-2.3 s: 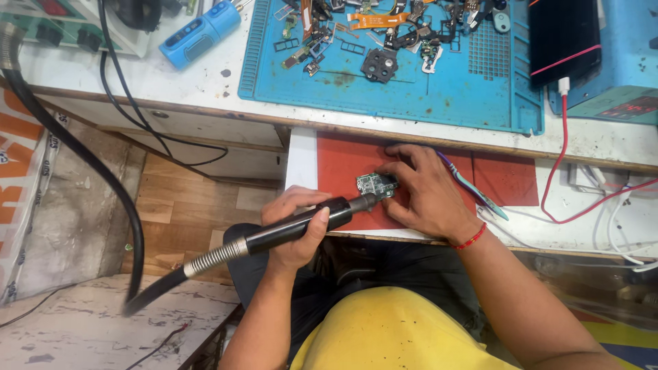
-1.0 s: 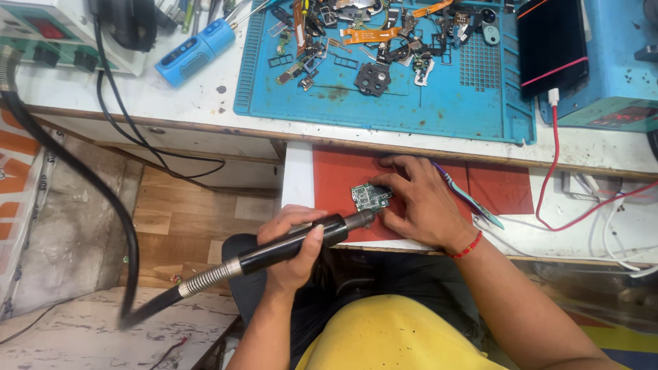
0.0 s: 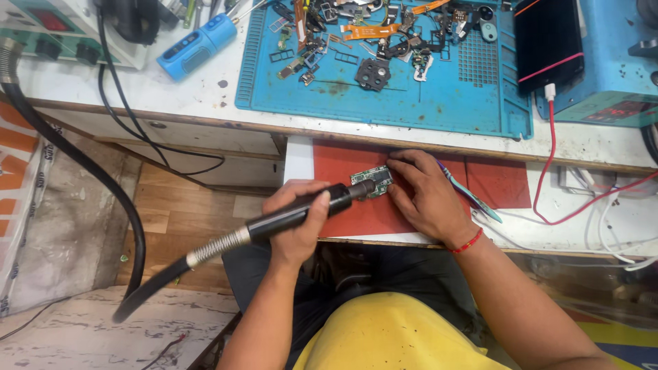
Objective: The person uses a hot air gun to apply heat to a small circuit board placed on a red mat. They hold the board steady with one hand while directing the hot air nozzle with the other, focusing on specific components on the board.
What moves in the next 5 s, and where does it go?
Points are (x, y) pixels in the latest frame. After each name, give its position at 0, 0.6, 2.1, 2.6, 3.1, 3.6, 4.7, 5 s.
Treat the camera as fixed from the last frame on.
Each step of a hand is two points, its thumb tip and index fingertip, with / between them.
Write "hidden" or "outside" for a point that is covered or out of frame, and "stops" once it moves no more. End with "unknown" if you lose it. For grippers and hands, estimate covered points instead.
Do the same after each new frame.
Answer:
left hand: (324, 197)/(323, 188) (313, 194)/(308, 187) (331, 205)/(327, 197) (325, 202)/(320, 196) (310, 194)/(306, 188) (320, 200)/(318, 194) (317, 196)/(313, 191) (325, 204)/(319, 197)
right hand: (390, 189)/(390, 161) (390, 190)/(384, 165) (388, 190)/(382, 167) stops

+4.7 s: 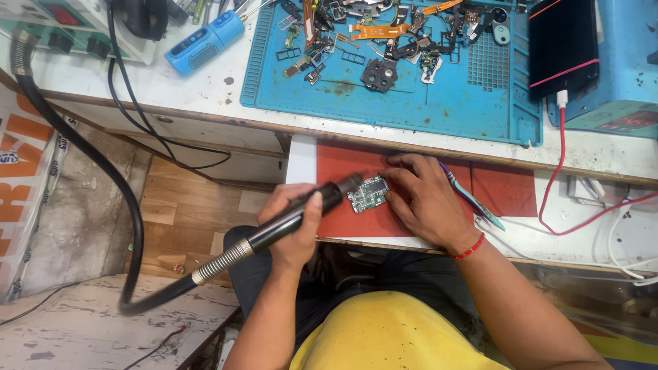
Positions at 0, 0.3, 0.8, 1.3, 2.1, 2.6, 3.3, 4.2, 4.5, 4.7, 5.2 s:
black hot air gun: (294, 217) (296, 217) (299, 223) (297, 229) (295, 218) (300, 222) (306, 224) (306, 226) (307, 224) stops
left hand: (320, 197)/(316, 192) (328, 205)/(322, 198) (325, 206)/(320, 198) (324, 210)/(323, 206) (326, 206)/(324, 199) (331, 211)/(327, 199) (335, 210)/(329, 200) (336, 213)/(329, 199) (334, 207)/(327, 195) (336, 211)/(330, 198) (340, 211)/(334, 199)
right hand: (389, 196)/(384, 171) (389, 196)/(383, 171) (389, 196)/(385, 172) (385, 211)/(380, 176) (401, 201)/(394, 173) (400, 196)/(392, 174) stops

